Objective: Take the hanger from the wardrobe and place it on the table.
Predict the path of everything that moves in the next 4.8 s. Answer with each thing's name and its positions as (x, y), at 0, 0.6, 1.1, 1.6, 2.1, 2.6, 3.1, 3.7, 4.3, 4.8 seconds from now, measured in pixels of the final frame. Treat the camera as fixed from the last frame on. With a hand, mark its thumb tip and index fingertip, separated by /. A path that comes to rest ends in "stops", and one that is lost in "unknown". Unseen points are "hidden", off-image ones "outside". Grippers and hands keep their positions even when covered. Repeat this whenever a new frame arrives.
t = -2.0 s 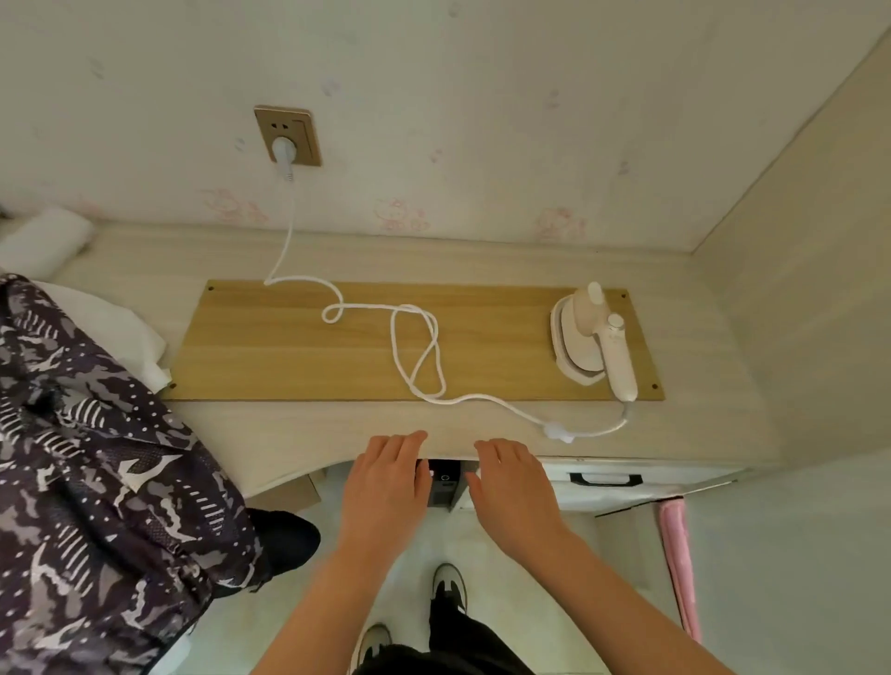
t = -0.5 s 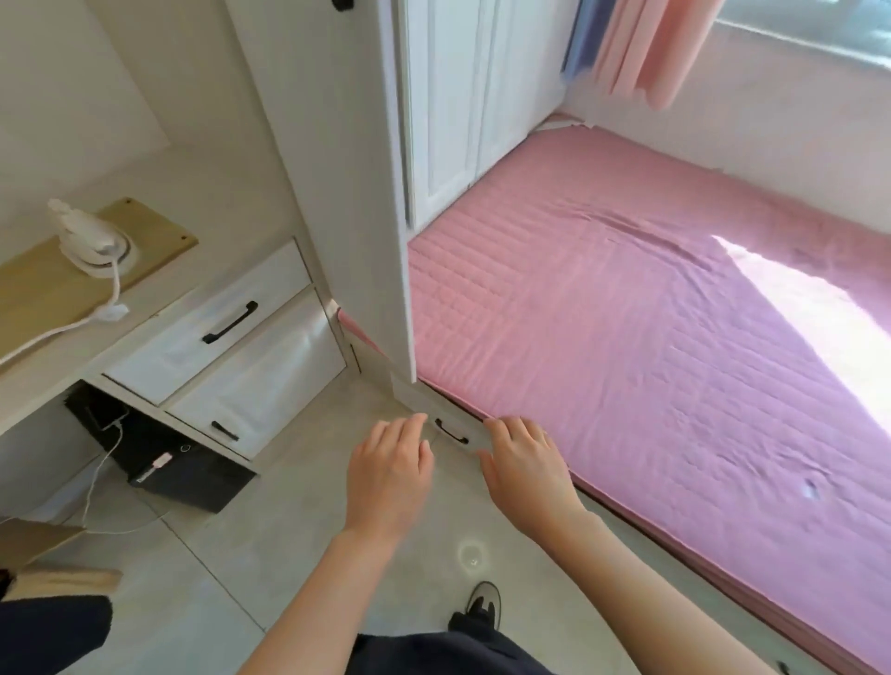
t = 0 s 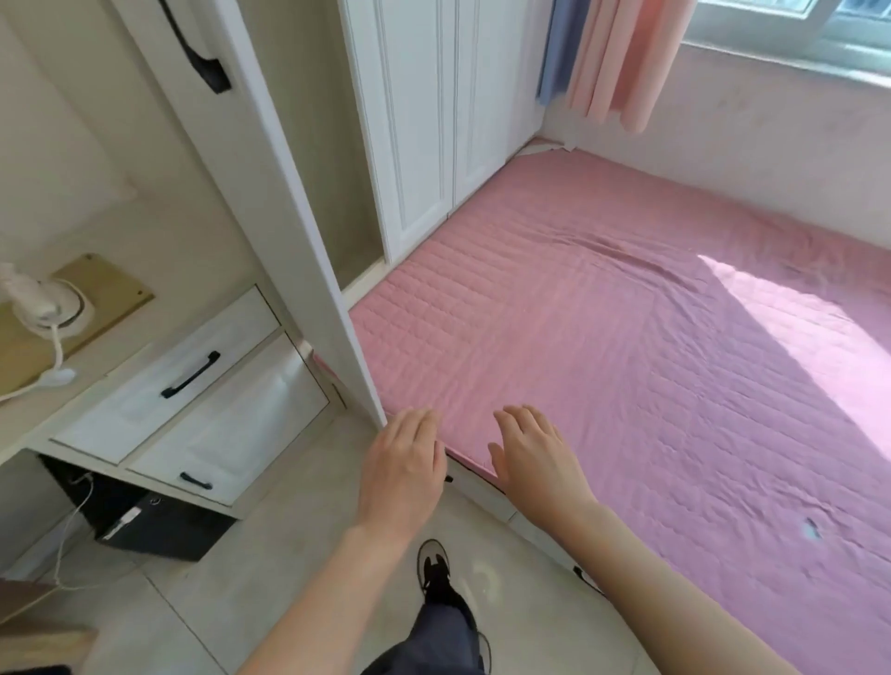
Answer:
left hand: (437, 446)/(434, 414) (424, 297)/(422, 279) (383, 214)/(377, 195) (300, 88)/(287, 68) outside outside outside outside outside outside
right hand: (497, 458)/(504, 431) (465, 304)/(473, 288) (429, 212)/(430, 204) (349, 82)/(343, 75) outside outside outside outside outside outside

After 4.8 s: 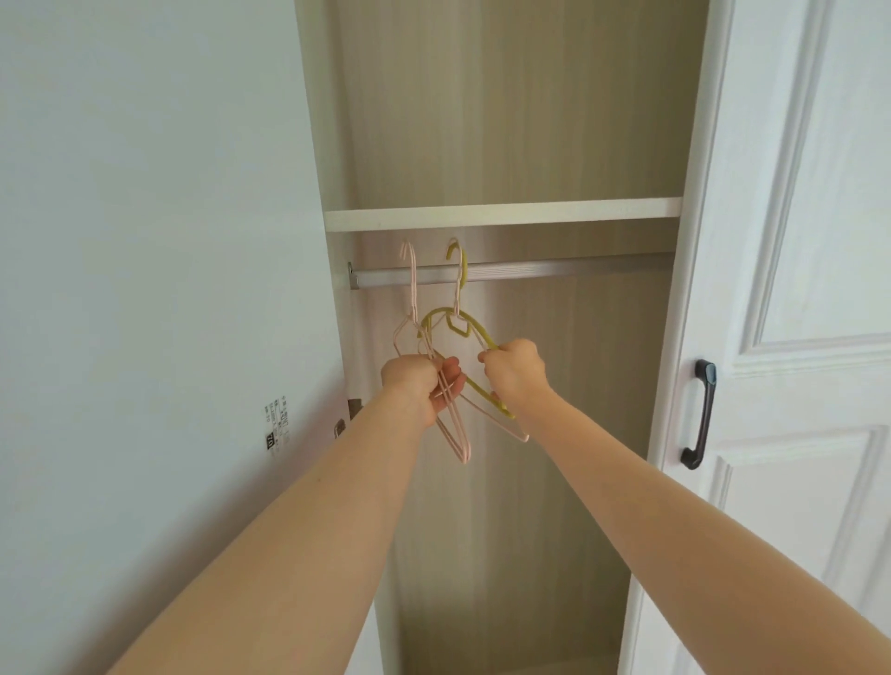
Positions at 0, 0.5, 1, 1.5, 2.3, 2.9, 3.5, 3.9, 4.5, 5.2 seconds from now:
bunch of pink and yellow hangers: (450, 359) (484, 452) outside outside hidden hidden hidden hidden outside outside
left hand: (440, 371)/(445, 365) (464, 483)/(469, 472) outside unknown
right hand: (493, 362)/(487, 368) (532, 481)/(526, 493) outside unknown

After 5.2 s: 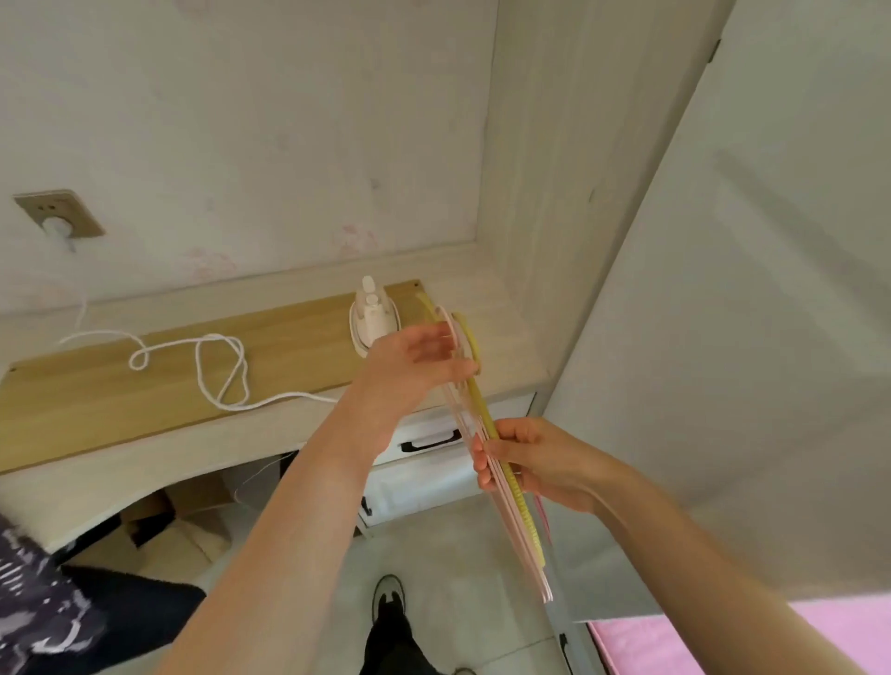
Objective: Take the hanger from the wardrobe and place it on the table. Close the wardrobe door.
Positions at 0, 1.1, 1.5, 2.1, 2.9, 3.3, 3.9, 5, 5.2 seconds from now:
bunch of pink and yellow hangers: (480, 425) (461, 265) (472, 268) (479, 283) (481, 297) (482, 313) stops
left hand: (478, 368)/(462, 334) (430, 255)/(439, 251) (438, 269)/(440, 268) (428, 282)/(428, 268) (427, 319)/(439, 315) (433, 325)/(438, 317) (434, 354)/(448, 334) (590, 523)/(606, 497) (651, 538)/(672, 503)
right hand: (481, 446)/(470, 455) (492, 324)/(477, 326) (496, 320)/(487, 326) (494, 331)/(486, 334) (481, 335)/(480, 339) (474, 331)/(480, 333) (488, 358)/(495, 343) (656, 598)/(671, 563) (727, 637)/(743, 590)

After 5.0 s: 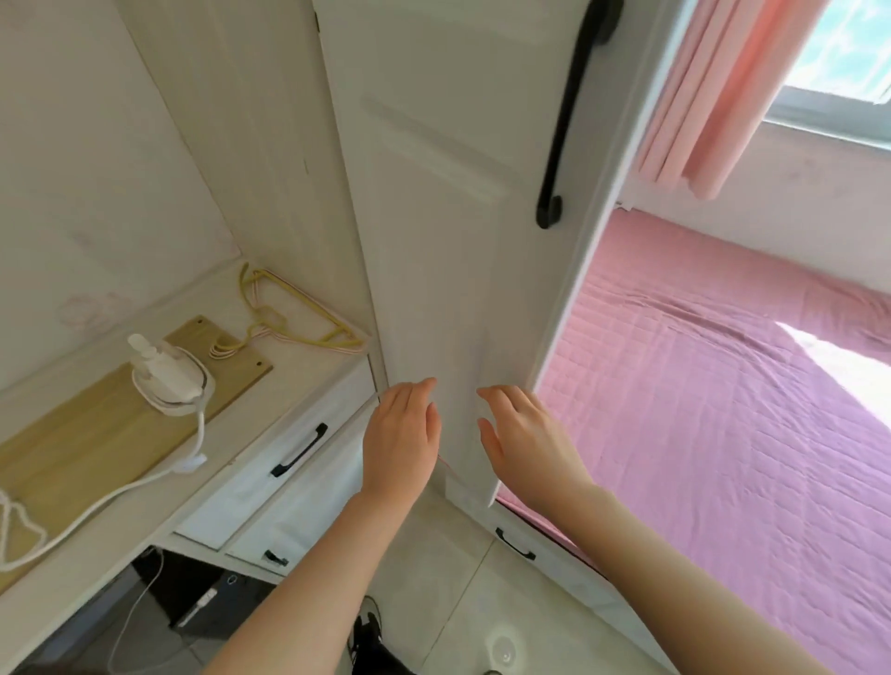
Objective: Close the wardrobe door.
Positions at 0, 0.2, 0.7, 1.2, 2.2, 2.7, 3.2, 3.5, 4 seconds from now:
white wardrobe door with black handle: (473, 209) (473, 209) (473, 209) (461, 165) (433, 120) (407, 102) (368, 88) (350, 87) (307, 81)
left hand: (429, 408)/(430, 384) (462, 386)/(462, 356) (498, 265)/(484, 207) (553, 252)/(526, 179) (596, 185)/(574, 133) (567, 171)/(572, 113) (482, 131)/(502, 81) (457, 115)/(462, 67) (441, 110)/(440, 64)
right hand: (484, 422)/(483, 395) (519, 408)/(517, 377) (565, 307)/(574, 282) (571, 272)/(581, 271) (626, 191)/(625, 183) (608, 153)/(611, 139) (560, 127)/(571, 85) (510, 118)/(524, 63) (461, 121)/(476, 65)

